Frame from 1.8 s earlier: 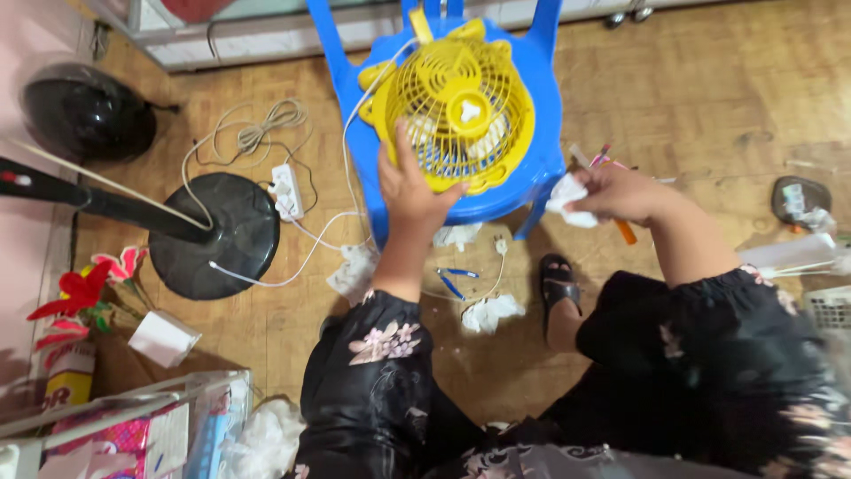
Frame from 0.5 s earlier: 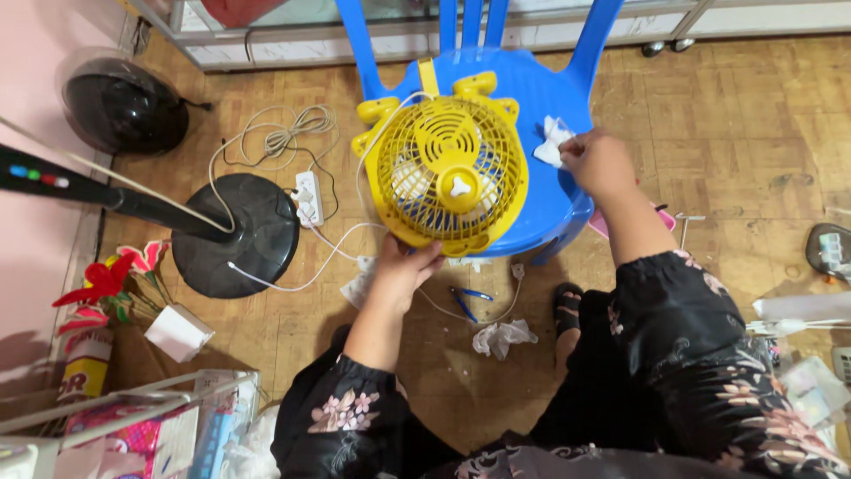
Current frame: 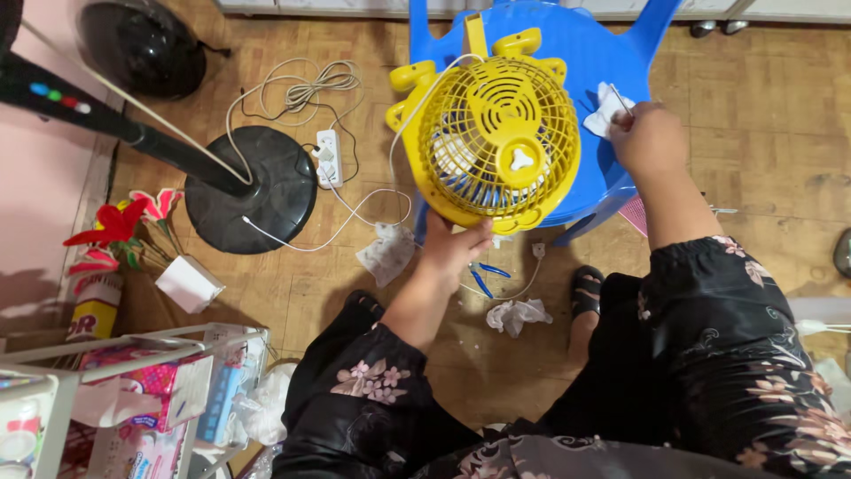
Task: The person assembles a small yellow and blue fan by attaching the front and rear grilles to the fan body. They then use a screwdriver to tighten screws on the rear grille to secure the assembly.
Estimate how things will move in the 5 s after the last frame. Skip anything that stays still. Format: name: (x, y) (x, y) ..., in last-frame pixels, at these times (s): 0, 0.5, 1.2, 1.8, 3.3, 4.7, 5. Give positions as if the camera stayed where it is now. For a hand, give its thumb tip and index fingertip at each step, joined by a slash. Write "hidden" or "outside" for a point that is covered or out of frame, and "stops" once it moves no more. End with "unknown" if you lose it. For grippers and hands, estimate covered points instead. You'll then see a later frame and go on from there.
orange-handled screwdriver: (621, 104) (603, 143) (572, 211) (592, 208) hidden (580, 187) (580, 187)
left hand: (487, 225)/(457, 200) (487, 226)/(454, 204) (504, 219)/(472, 203) (519, 228)/(478, 209) stops
right hand: (615, 126)/(625, 127) (633, 111)/(637, 108) (536, 218)/(542, 210) (552, 212)/(557, 212) (548, 209)/(562, 204) stops

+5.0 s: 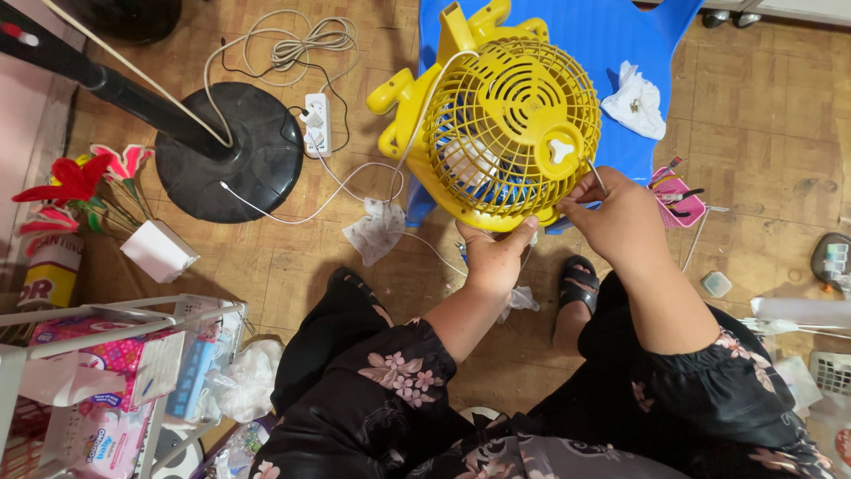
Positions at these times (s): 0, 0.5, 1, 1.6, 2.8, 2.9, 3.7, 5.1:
orange-handled screwdriver: (602, 186) (604, 187) (603, 184) (583, 229) (680, 185) (664, 192) (630, 199) (633, 170)
right hand: (563, 206)/(580, 198) (568, 201)/(580, 197) (562, 207)/(581, 195) (580, 228)/(564, 209) (647, 175)/(627, 190) (631, 184)/(613, 197) (600, 194)/(592, 202) (632, 176)/(661, 134)

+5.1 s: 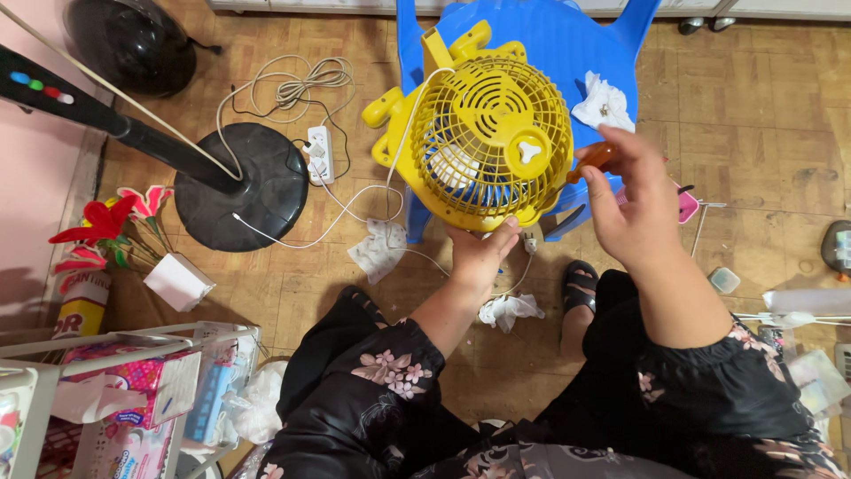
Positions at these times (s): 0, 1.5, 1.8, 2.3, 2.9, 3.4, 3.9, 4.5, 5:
orange-handled screwdriver: (584, 165) (582, 188) (576, 184) (583, 188) (582, 190) (571, 180) (575, 187) (587, 175) (585, 173)
right hand: (584, 170)/(602, 131) (583, 177)/(589, 153) (585, 191)/(595, 160) (580, 184)/(599, 167) (574, 180)/(588, 171) (577, 173)/(576, 168) (615, 159)/(597, 163) (612, 178)/(597, 132) (605, 176)/(582, 141)

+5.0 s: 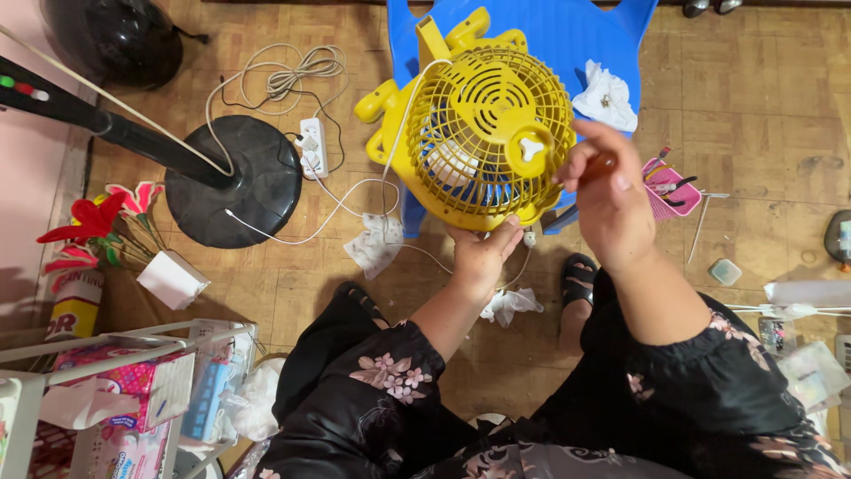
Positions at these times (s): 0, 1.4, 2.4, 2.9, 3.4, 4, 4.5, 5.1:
orange-handled screwdriver: (590, 170) (578, 183) (587, 180) (598, 178) (592, 174) (558, 185) (558, 175) (571, 192)
left hand: (512, 223)/(476, 204) (513, 223)/(479, 204) (511, 224)/(476, 204) (510, 223)/(474, 202) (511, 221)/(485, 196) (512, 217)/(507, 203) (514, 215)/(502, 199) (523, 226)/(500, 216)
right hand: (611, 173)/(587, 137) (585, 184)/(555, 161) (576, 182)/(595, 168) (585, 167)/(590, 154) (612, 180)/(579, 153) (553, 198)/(545, 187) (556, 191)/(555, 167) (577, 192)/(557, 159)

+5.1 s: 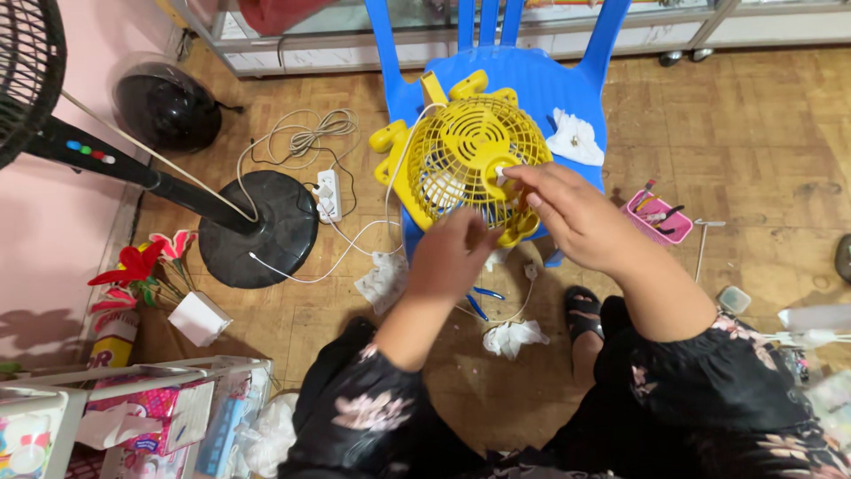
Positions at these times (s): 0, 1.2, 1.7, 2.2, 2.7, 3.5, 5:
orange-handled screwdriver: (527, 200) (548, 178) (539, 209) (534, 219) (529, 229) (526, 232) (558, 179)
left hand: (498, 236)/(478, 230) (497, 239)/(498, 227) (508, 242)/(507, 229) (510, 238)/(509, 228) (507, 238)/(510, 229) (509, 237)/(511, 229) (410, 225)/(418, 222)
right hand: (531, 200)/(511, 173) (534, 182)/(549, 158) (568, 208)/(561, 206) (535, 245)/(532, 240) (555, 222)/(554, 214) (557, 235)/(546, 227) (540, 190)/(542, 189)

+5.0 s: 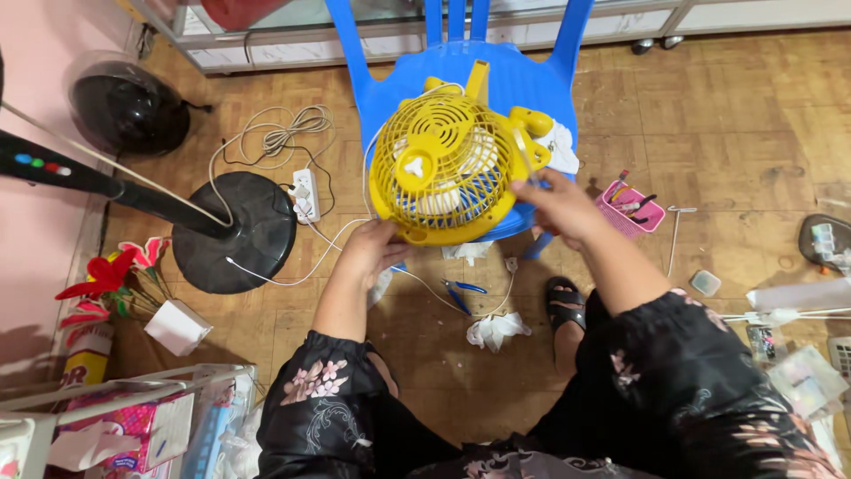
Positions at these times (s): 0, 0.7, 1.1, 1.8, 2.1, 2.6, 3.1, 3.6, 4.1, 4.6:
small yellow fan: (444, 162) (420, 173) (427, 174) stops
orange-handled screwdriver: (535, 176) (507, 194) (605, 126) (556, 126) (553, 125) (564, 125) (603, 124) (565, 175) (528, 193) (509, 216)
left hand: (391, 224)/(400, 221) (458, 248)/(444, 232) (465, 245)/(451, 230) (470, 240)/(461, 230) (469, 242)/(464, 228) (466, 242)/(465, 227) (467, 241)/(465, 226) (467, 240)/(460, 225) (470, 240)/(466, 231) (470, 239)/(466, 233)
right hand: (517, 187)/(520, 186) (480, 213)/(484, 194) (578, 146)/(580, 149) (552, 145)/(555, 138) (554, 141)/(555, 137) (554, 140)/(561, 138) (574, 140)/(577, 140) (536, 193)/(530, 192) (502, 210)/(502, 205) (484, 226)/(488, 223)

